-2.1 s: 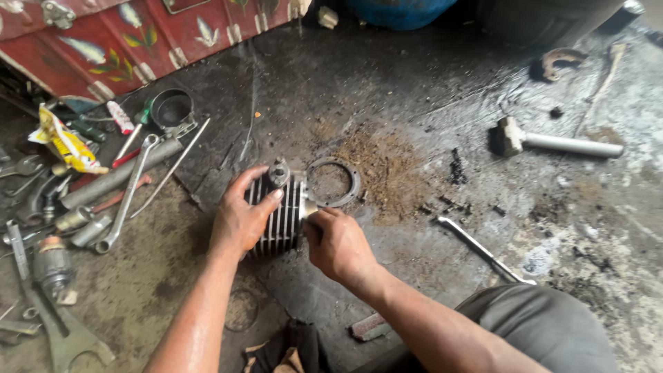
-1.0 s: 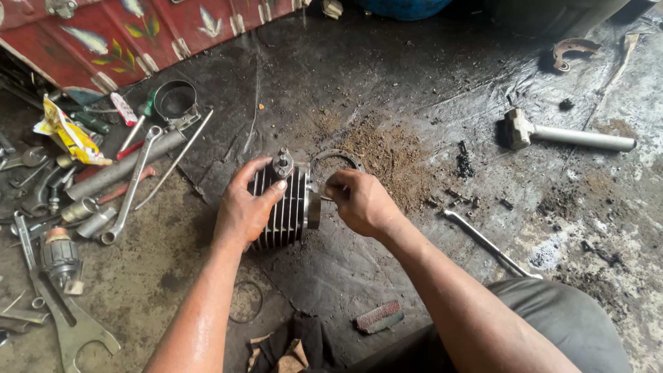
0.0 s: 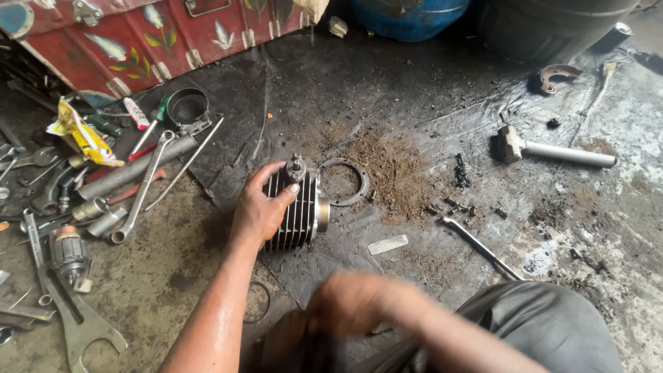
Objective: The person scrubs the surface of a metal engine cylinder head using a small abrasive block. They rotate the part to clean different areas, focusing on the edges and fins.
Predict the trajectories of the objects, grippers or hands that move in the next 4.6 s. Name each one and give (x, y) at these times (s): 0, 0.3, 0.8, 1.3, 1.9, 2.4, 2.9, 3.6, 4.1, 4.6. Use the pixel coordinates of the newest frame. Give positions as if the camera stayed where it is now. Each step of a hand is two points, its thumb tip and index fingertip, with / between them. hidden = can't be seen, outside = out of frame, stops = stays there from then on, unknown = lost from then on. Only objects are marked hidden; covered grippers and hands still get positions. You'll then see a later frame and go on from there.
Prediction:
small flat metal scraper blade: (387, 245) (387, 245) (387, 245) (387, 245) (387, 245) (387, 245) (387, 245) (379, 248) (322, 200) (319, 213)
dark rag with tan patch: (293, 344) (335, 243) (319, 257) (307, 246) (319, 252) (311, 270) (319, 259) (263, 326) stops
right hand: (321, 327)/(313, 320) (349, 189)/(346, 192) (335, 250)/(321, 235) (307, 219)/(313, 195) (330, 198)/(329, 204) (326, 264)/(323, 253) (316, 223)/(317, 207) (394, 239)/(385, 235) (333, 196)/(337, 195) (327, 215)/(323, 219)

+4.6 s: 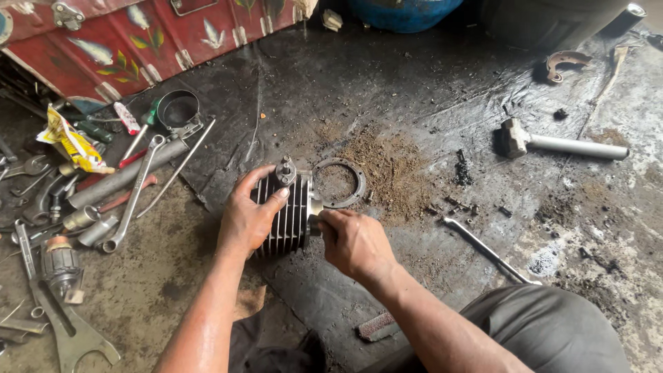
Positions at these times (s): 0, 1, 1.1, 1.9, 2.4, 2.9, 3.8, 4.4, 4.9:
small flat metal scraper blade: (315, 220) (312, 225) (315, 222) (331, 236) (339, 256) (332, 205) (322, 203) (318, 202) (333, 233)
left hand: (286, 191)/(273, 168) (285, 194)/(272, 169) (285, 194)/(273, 170) (286, 193)/(274, 169) (286, 191)/(262, 163) (275, 202)/(247, 186) (297, 197)/(281, 151) (291, 191)/(280, 149) (290, 195)/(286, 157)
right hand: (323, 221)/(320, 225) (320, 228)/(324, 231) (322, 223)/(324, 227) (327, 234)/(329, 240) (348, 249)/(344, 259) (341, 203)/(343, 210) (319, 205)/(322, 202) (318, 201)/(319, 197) (335, 237)/(331, 238)

